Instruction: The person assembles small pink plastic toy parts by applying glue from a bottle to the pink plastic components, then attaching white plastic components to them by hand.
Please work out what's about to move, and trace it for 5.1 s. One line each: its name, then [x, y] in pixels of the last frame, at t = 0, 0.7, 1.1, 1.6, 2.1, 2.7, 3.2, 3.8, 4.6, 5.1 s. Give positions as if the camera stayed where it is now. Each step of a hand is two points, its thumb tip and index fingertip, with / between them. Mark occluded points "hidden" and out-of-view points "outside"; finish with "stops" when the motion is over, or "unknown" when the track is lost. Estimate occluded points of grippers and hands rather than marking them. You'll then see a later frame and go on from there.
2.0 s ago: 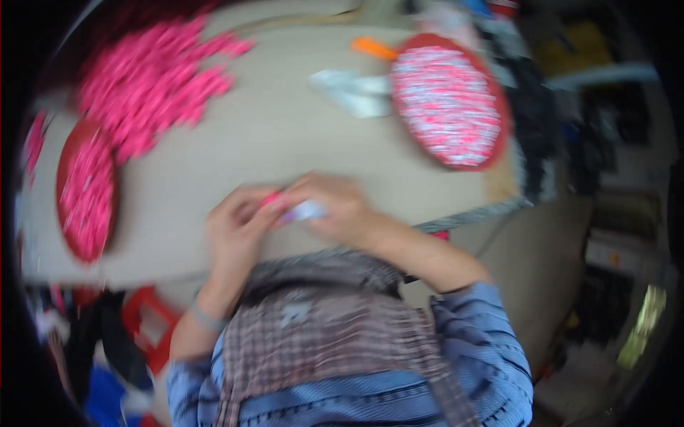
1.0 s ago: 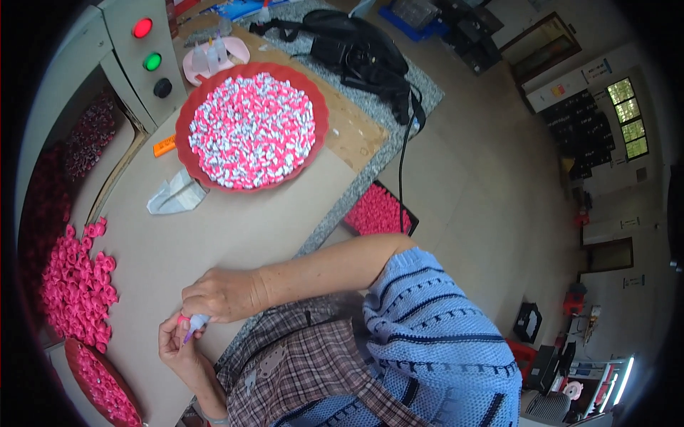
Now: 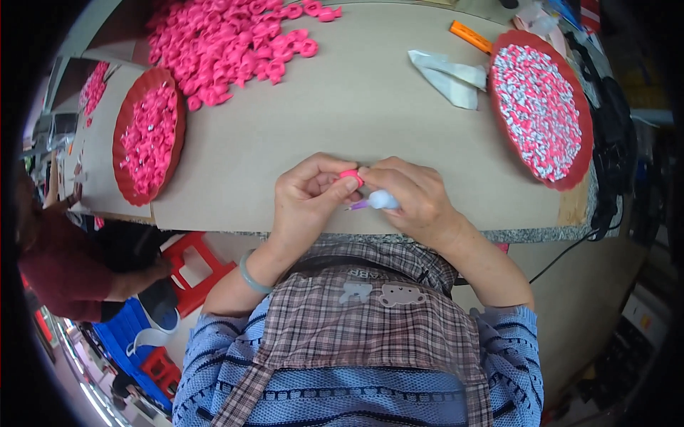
glue bottle with purple nozzle: [382, 200] [384, 198] [385, 197] [386, 195] [417, 174] [407, 172] [400, 179] [398, 180] [424, 140] [417, 160]
pink plastic toy part: [351, 177] [351, 177] [351, 177] [352, 176] [337, 164] [325, 168] hidden hidden hidden hidden
small white plastic insert: hidden hidden hidden hidden [343, 164] [315, 165] hidden hidden hidden hidden
pink plastic toy part: [308, 48] [308, 48] [308, 48] [308, 48] [308, 48] [308, 48] [308, 48] [313, 87] [324, 165] [334, 164]

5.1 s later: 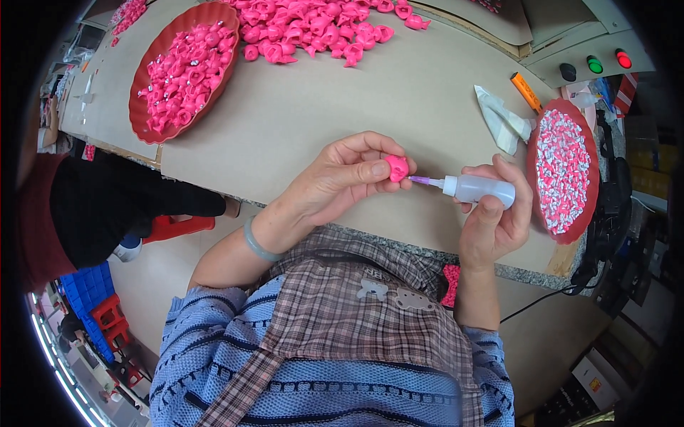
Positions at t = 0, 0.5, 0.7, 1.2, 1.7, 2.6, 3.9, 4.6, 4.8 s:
glue bottle with purple nozzle: [479, 190] [473, 190] [471, 189] [471, 191] [474, 193] [471, 196] outside [470, 53] [470, 131]
left hand: [380, 162]/[399, 150] [384, 165]/[398, 155] [386, 165]/[400, 154] [388, 168]/[394, 159] [385, 167]/[391, 157] [392, 175]/[394, 158] [393, 177]/[403, 164] [389, 168]/[407, 158] [391, 164]/[409, 152]
right hand: [492, 202]/[498, 156] [481, 199]/[492, 158] [479, 198]/[490, 158] [472, 205]/[493, 162] [477, 207]/[496, 166] [473, 209]/[492, 168] [473, 3]/outside [441, 56]/[439, 53] [439, 132]/[435, 124]

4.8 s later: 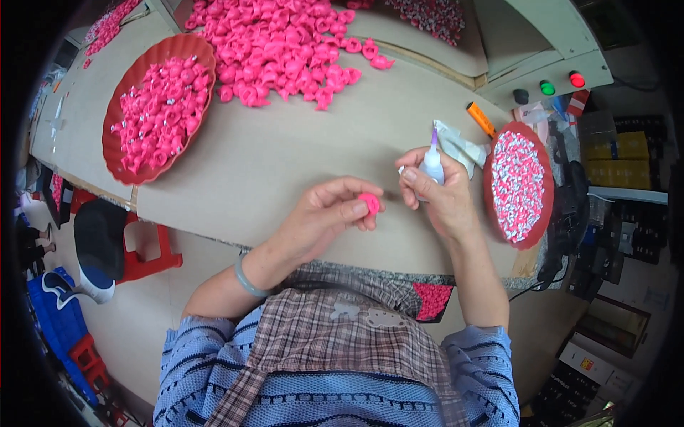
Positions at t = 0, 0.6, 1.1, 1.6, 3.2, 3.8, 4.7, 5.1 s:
glue bottle with purple nozzle: [432, 168] [428, 223] [418, 232] [415, 228] [406, 239] [406, 239] [424, 237] [418, 234]
pink plastic toy part: [368, 204] [381, 216] [382, 216] [378, 214] [380, 218] [380, 218] [366, 209] [361, 206]
small white plastic insert: [402, 170] [396, 215] [392, 218] [388, 215] [388, 218] [389, 218] [365, 207] [353, 199]
left hand: [364, 204]/[378, 191] [380, 216]/[386, 204] [383, 217]/[386, 208] [381, 213]/[383, 206] [384, 219]/[384, 214] [385, 219]/[384, 214] [357, 203]/[377, 196] [352, 198]/[377, 189]
right hand: [404, 171]/[400, 163] [398, 223]/[399, 206] [392, 224]/[391, 209] [389, 221]/[391, 207] [393, 227]/[397, 216] [393, 226]/[398, 217] [402, 219]/[407, 208] [397, 217]/[401, 207]

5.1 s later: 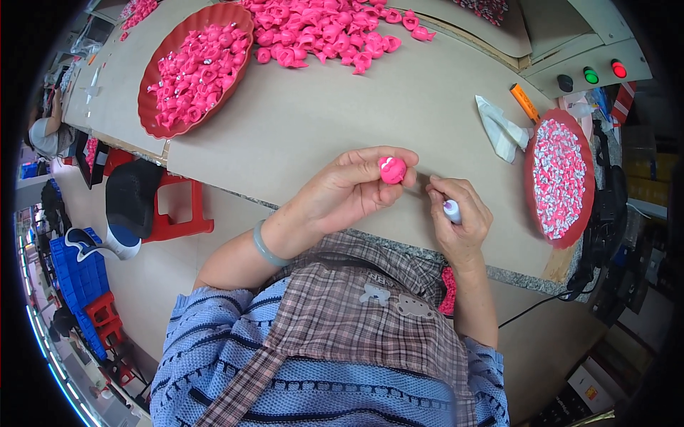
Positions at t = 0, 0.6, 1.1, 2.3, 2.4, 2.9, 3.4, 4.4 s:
glue bottle with purple nozzle: [452, 211] [448, 212] [446, 211] [485, 186] [485, 187] [479, 197] stops
pink plastic toy part: [361, 63] [361, 63] hidden [404, 172] stops
left hand: [384, 160]/[412, 155] [187, 50]/[189, 31] [356, 72]/[364, 59] [389, 165]/[409, 156] [388, 165]/[410, 155] [392, 172]/[410, 162] [394, 172]/[410, 161] [392, 166]/[403, 165]
right hand: [432, 191]/[437, 179] [431, 195]/[433, 183] [431, 196]/[433, 182] [480, 191]/[495, 160] [482, 191]/[496, 159] [490, 208]/[502, 164] [483, 206]/[496, 164] [478, 215]/[501, 175]

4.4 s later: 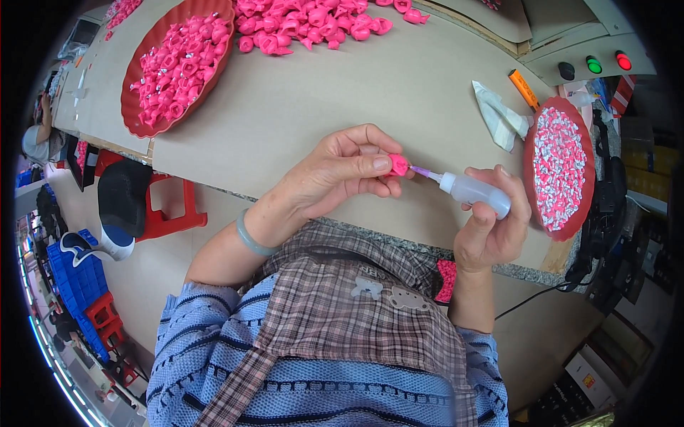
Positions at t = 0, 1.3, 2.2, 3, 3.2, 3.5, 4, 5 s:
glue bottle with purple nozzle: [476, 193] [496, 169] outside [485, 129] [485, 151] [473, 167] [455, 195] [450, 196]
pink plastic toy part: [398, 164] [394, 161] hidden [394, 159] [397, 164] [401, 170] [407, 174] [407, 176]
small white plastic insert: hidden hidden hidden [451, 120] [450, 141] [444, 158] [420, 180] [418, 178]
right hand: [477, 211]/[503, 167] [489, 170]/[513, 147] outside [454, 124]/[451, 114] [454, 145]/[453, 132] [445, 164]/[447, 146] [423, 187]/[430, 171] [411, 186]/[422, 172]

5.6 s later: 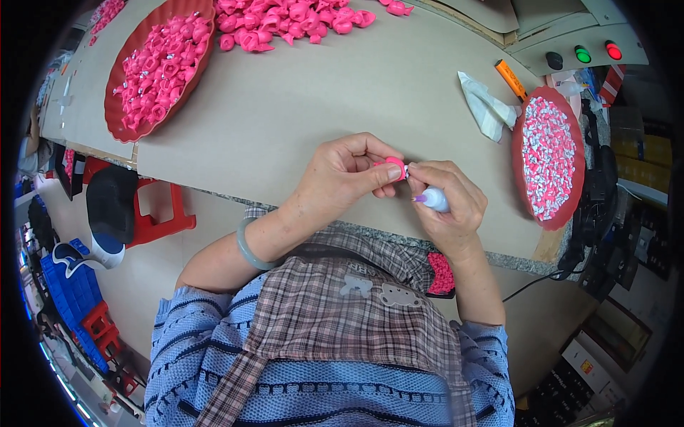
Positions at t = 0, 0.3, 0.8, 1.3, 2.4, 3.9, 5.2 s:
glue bottle with purple nozzle: [434, 199] [424, 203] [422, 201] [422, 199] [450, 191] [429, 186] [474, 182]
small white plastic insert: [406, 171] [405, 171] [404, 171] [403, 170] [384, 161] hidden hidden
left hand: [397, 168]/[400, 161] [398, 172]/[398, 164] [397, 172]/[396, 166] [398, 171]/[397, 165] [372, 154]/[396, 149] [301, 33]/[323, 11] [362, 154]/[388, 141]
right hand: [409, 179]/[417, 168] [408, 179]/[414, 168] [409, 180]/[413, 166] [407, 178]/[412, 164] [420, 170]/[429, 159] [409, 172]/[410, 157] [484, 191]/[493, 145]

